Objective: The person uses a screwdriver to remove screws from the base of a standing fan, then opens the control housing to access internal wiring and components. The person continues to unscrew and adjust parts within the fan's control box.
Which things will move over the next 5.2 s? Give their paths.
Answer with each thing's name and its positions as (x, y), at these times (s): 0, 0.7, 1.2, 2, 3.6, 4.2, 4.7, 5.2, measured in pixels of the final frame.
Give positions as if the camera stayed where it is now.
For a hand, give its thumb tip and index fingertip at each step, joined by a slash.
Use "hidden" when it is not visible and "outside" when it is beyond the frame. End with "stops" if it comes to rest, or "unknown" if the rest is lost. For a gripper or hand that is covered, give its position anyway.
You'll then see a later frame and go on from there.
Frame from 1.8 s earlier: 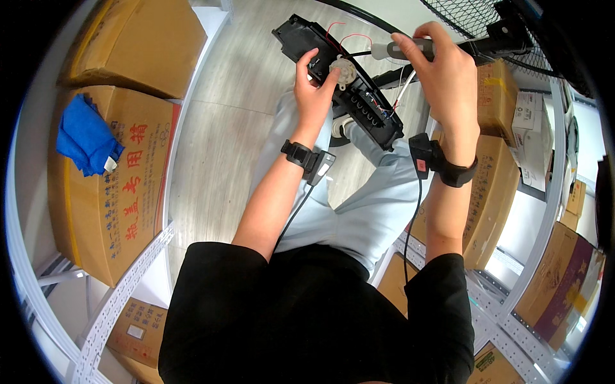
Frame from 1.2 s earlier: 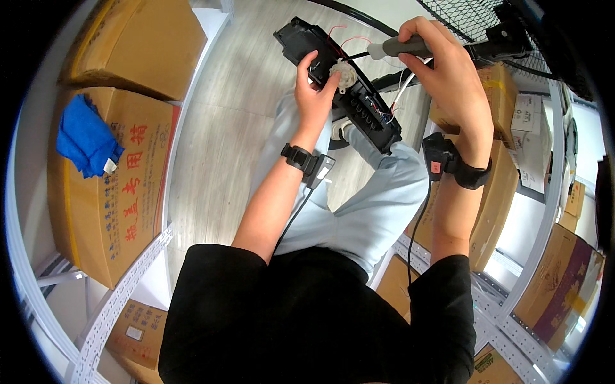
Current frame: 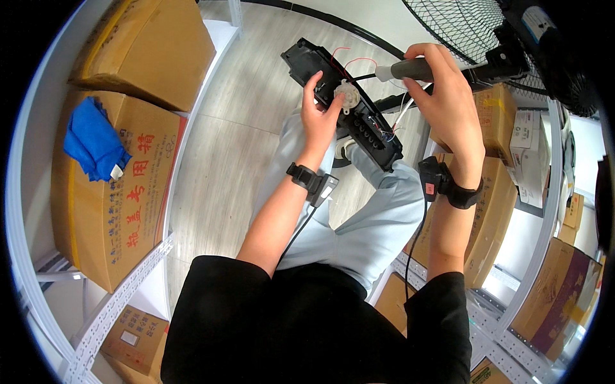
gray and white screwdriver: (395, 71) (396, 68) (398, 76) (392, 80) (428, 108) (363, 92) (339, 92) (369, 84)
left hand: (342, 95)/(321, 74) (344, 95)/(323, 74) (342, 95)/(321, 74) (335, 90)/(326, 79) (327, 93)/(302, 68) stops
right hand: (404, 69)/(415, 58) (400, 67)/(415, 54) (410, 67)/(421, 54) (410, 84)/(417, 68) (448, 133)/(432, 121) (355, 108)/(364, 102) (337, 107)/(349, 93) (367, 97)/(377, 87)

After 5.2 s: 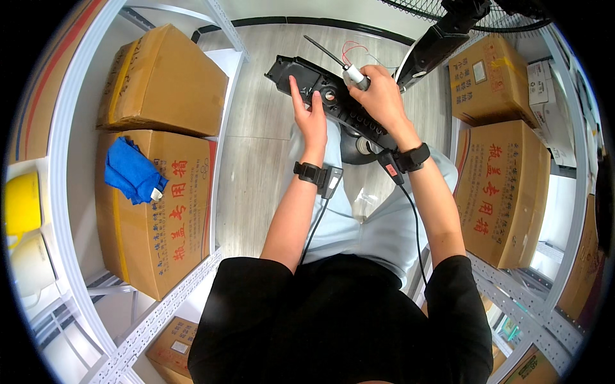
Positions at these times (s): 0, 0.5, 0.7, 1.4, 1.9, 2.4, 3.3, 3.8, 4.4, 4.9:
gray and white screwdriver: (354, 74) (349, 69) (347, 72) (349, 70) (353, 73) (389, 118) (404, 111) (399, 103) (413, 126) (405, 118)
black push-button switch assembly: (363, 117) (364, 119) (361, 119) (361, 119) (362, 118) (369, 120) (384, 112) (380, 100) (374, 98) hidden
left hand: (318, 95)/(294, 79) (317, 94)/(289, 78) (316, 94)/(288, 78) (317, 95)/(289, 78) (318, 94)/(290, 77) (317, 94)/(289, 77) (317, 95)/(292, 80) (316, 96)/(292, 78) (314, 96)/(290, 77) (308, 80)/(306, 73)
right hand: (355, 87)/(362, 75) (353, 82)/(362, 73) (352, 83)/(361, 73) (352, 82)/(363, 72) (356, 86)/(364, 78) (386, 127)/(393, 119) (399, 121)/(402, 108) (397, 112)/(399, 99) (403, 131)/(399, 131) (391, 126)/(386, 121)

